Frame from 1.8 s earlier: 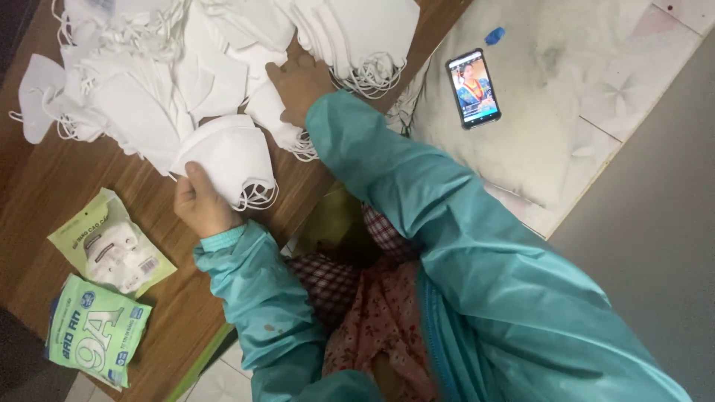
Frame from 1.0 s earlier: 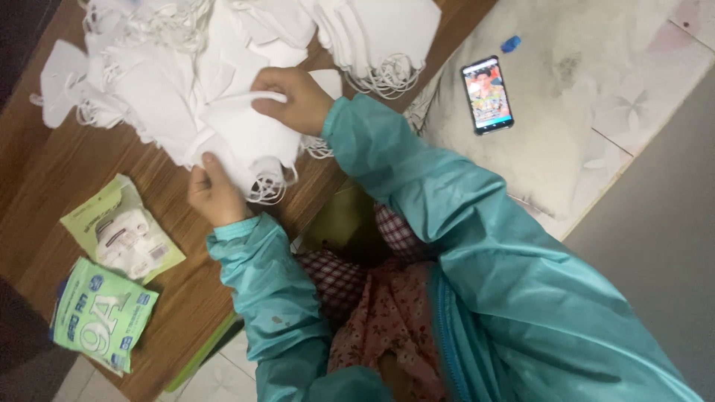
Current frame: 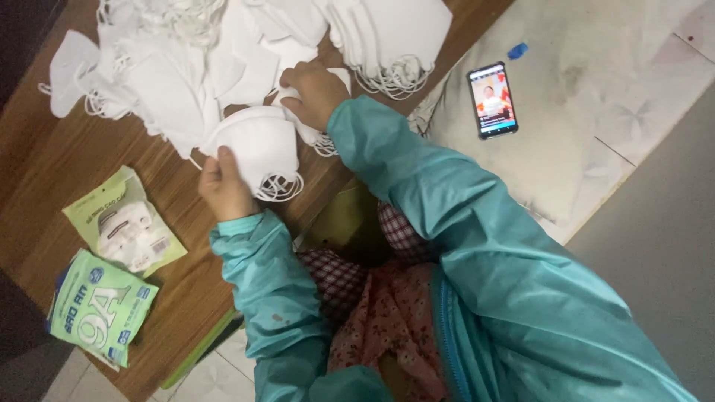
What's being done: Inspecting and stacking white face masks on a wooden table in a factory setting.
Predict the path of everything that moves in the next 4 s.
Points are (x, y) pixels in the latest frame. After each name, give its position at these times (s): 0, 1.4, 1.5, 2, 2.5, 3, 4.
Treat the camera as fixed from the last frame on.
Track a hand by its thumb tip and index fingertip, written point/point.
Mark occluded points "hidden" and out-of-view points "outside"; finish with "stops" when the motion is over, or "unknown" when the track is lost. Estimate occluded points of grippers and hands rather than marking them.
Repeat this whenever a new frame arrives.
stack of white face masks: (256, 148) (251, 156) (251, 159) (267, 151) (271, 156) (265, 144) (261, 150)
white folded face mask: (313, 106) (273, 109) (270, 129) (269, 149) (273, 156) hidden hidden
left hand: (221, 149)/(230, 172) (222, 148)/(235, 154) (226, 147)/(237, 149) (219, 146)/(235, 130) (247, 132)/(253, 136) (237, 141)/(235, 132) (234, 145)/(229, 142)
right hand: (284, 100)/(283, 85) (273, 73)/(277, 70) (266, 88)/(270, 89) (258, 119)/(259, 117) (252, 128)/(250, 124) (299, 106)/(298, 72) (312, 91)/(297, 84)

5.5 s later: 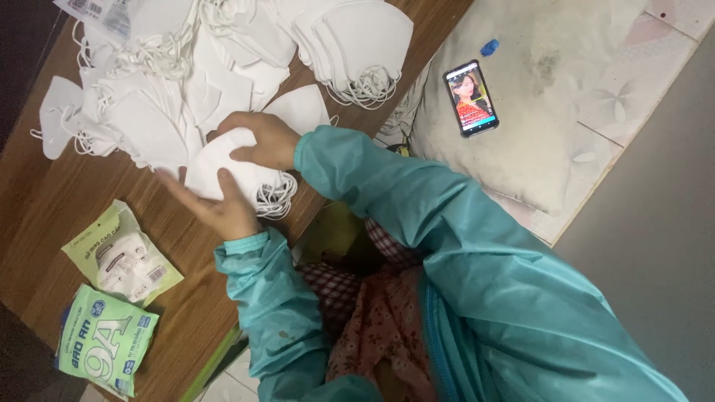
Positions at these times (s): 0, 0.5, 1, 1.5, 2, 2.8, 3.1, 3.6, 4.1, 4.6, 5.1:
stack of white face masks: (235, 171) (240, 170) (224, 171) (228, 172) (232, 171) (246, 165) (243, 168) (234, 167) (246, 165) stops
left hand: (220, 172)/(155, 172) (235, 170)/(225, 161) (209, 177)/(202, 170) (213, 176)/(207, 168) (218, 174)/(212, 168) (215, 164)/(228, 154) (218, 167)/(227, 160) (206, 171)/(214, 157) (214, 167)/(227, 156) (221, 167)/(227, 165) (219, 168)/(229, 168)
right hand: (231, 152)/(216, 129) (229, 132)/(223, 121) (292, 131)/(281, 97) (290, 136)/(280, 87) (300, 108)/(279, 91) (240, 162)/(241, 145) (242, 150)/(236, 131) (227, 125)/(216, 119) (240, 126)/(241, 130) (288, 106)/(281, 86) (298, 108)/(284, 96)

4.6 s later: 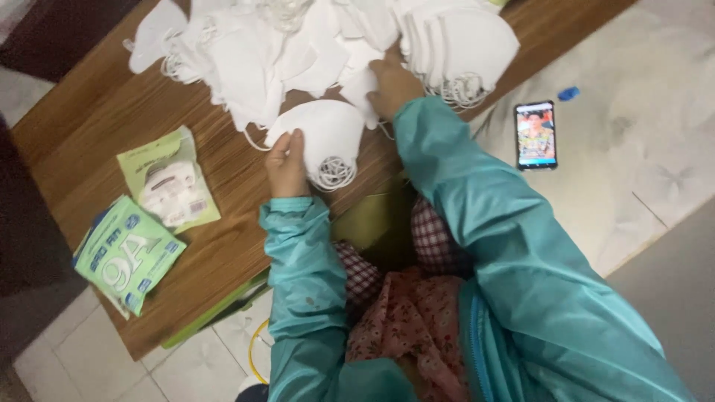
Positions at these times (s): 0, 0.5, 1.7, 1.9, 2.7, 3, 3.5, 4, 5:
stack of white face masks: (321, 136) (319, 137) (316, 138) (314, 135) (232, 135) (255, 147) (292, 127) (286, 132) (283, 135)
small stack of white face masks: hidden hidden hidden hidden (309, 152) (336, 132) (366, 110) (371, 96) (371, 96)
white folded face mask: hidden hidden hidden hidden hidden hidden hidden (345, 114) (309, 120)
left hand: (298, 131)/(301, 131) (297, 131)/(304, 134) (283, 132)/(285, 119) (284, 133)/(285, 117) (204, 143)/(198, 139) (227, 147)/(228, 141) (261, 126)/(261, 124) (258, 129)/(258, 127) (257, 132)/(255, 117)
right hand: (371, 95)/(370, 75) (376, 100)/(365, 85) (315, 120)/(307, 102) (310, 117)/(303, 101) (286, 152)/(281, 132) (314, 150)/(310, 142) (344, 102)/(353, 75) (362, 97)/(346, 90) (313, 89)/(315, 86)

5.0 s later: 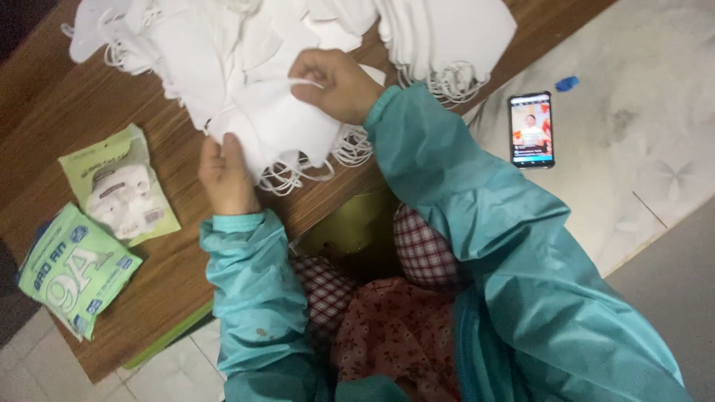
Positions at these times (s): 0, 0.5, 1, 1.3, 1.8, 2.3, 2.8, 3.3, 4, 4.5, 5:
white folded face mask: (288, 123) (278, 133) (258, 137) (260, 135) hidden hidden hidden hidden hidden hidden hidden
white folded face mask: hidden hidden hidden hidden (329, 106) (331, 105) (264, 124) (259, 145) (265, 132) (275, 144) hidden
left hand: (229, 137)/(227, 119) (230, 133)/(239, 119) (234, 130)/(225, 117) (251, 135)/(190, 113) (252, 141)/(244, 122) (249, 138)/(243, 124) (218, 130)/(230, 118) (218, 122)/(236, 121) (213, 121)/(234, 119) (226, 129)/(245, 119) (217, 130)/(237, 134)
right hand: (291, 88)/(294, 84) (282, 104)/(284, 104) (257, 118)/(253, 77) (256, 116)/(256, 99) (324, 111)/(320, 53) (335, 87)/(319, 76) (261, 89)/(264, 83) (261, 122)/(246, 103) (267, 88)/(256, 83) (274, 108)/(274, 106) (278, 90)/(281, 89)

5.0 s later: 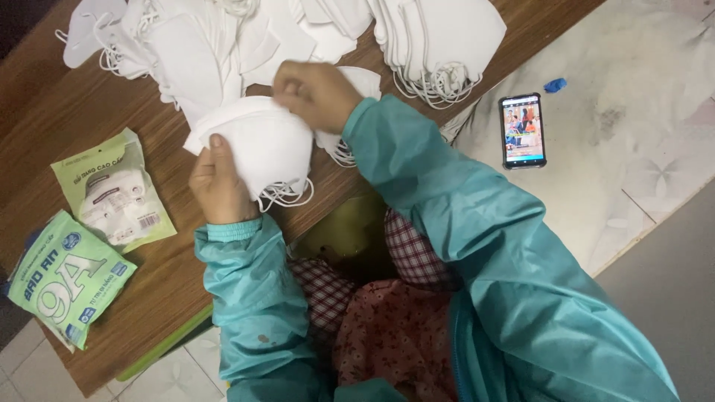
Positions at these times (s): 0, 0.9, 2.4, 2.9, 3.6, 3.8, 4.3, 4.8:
left hand: (215, 138)/(235, 141) (206, 139)/(217, 126) (221, 136)/(225, 126) stops
right hand: (275, 98)/(278, 97) (334, 83)/(325, 79) (298, 113)/(298, 92) (318, 133)/(314, 90) (334, 92)/(312, 87) (331, 84)/(308, 82) (309, 121)/(317, 99) (319, 126)/(319, 87)

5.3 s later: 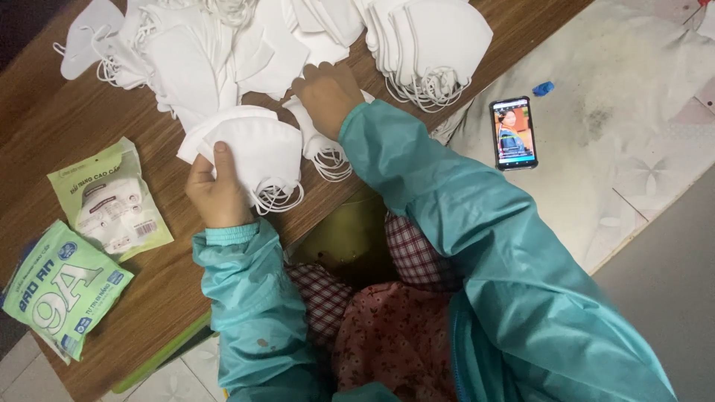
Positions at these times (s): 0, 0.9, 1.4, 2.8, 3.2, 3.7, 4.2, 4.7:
stack of white face masks: (247, 151) (258, 168) (261, 169) (251, 156) (251, 155) (250, 154) (245, 152) (232, 151)
small stack of white face masks: (323, 127) (323, 127) (323, 127) (323, 127) (323, 127) (331, 136) (319, 110) (329, 134)
left hand: (220, 145)/(223, 136) (226, 144)/(234, 140) (243, 147)/(242, 143) (228, 149)/(226, 138) (230, 148)/(228, 139) (230, 147)/(229, 140) (228, 144)/(229, 138) (226, 144)/(222, 142)
right hand: (324, 102)/(310, 98) (248, 126)/(240, 124) (239, 136)/(244, 140) (319, 118)/(309, 104) (288, 119)/(301, 94) (299, 134)/(314, 106) (293, 76)/(287, 65) (275, 209)/(267, 204)

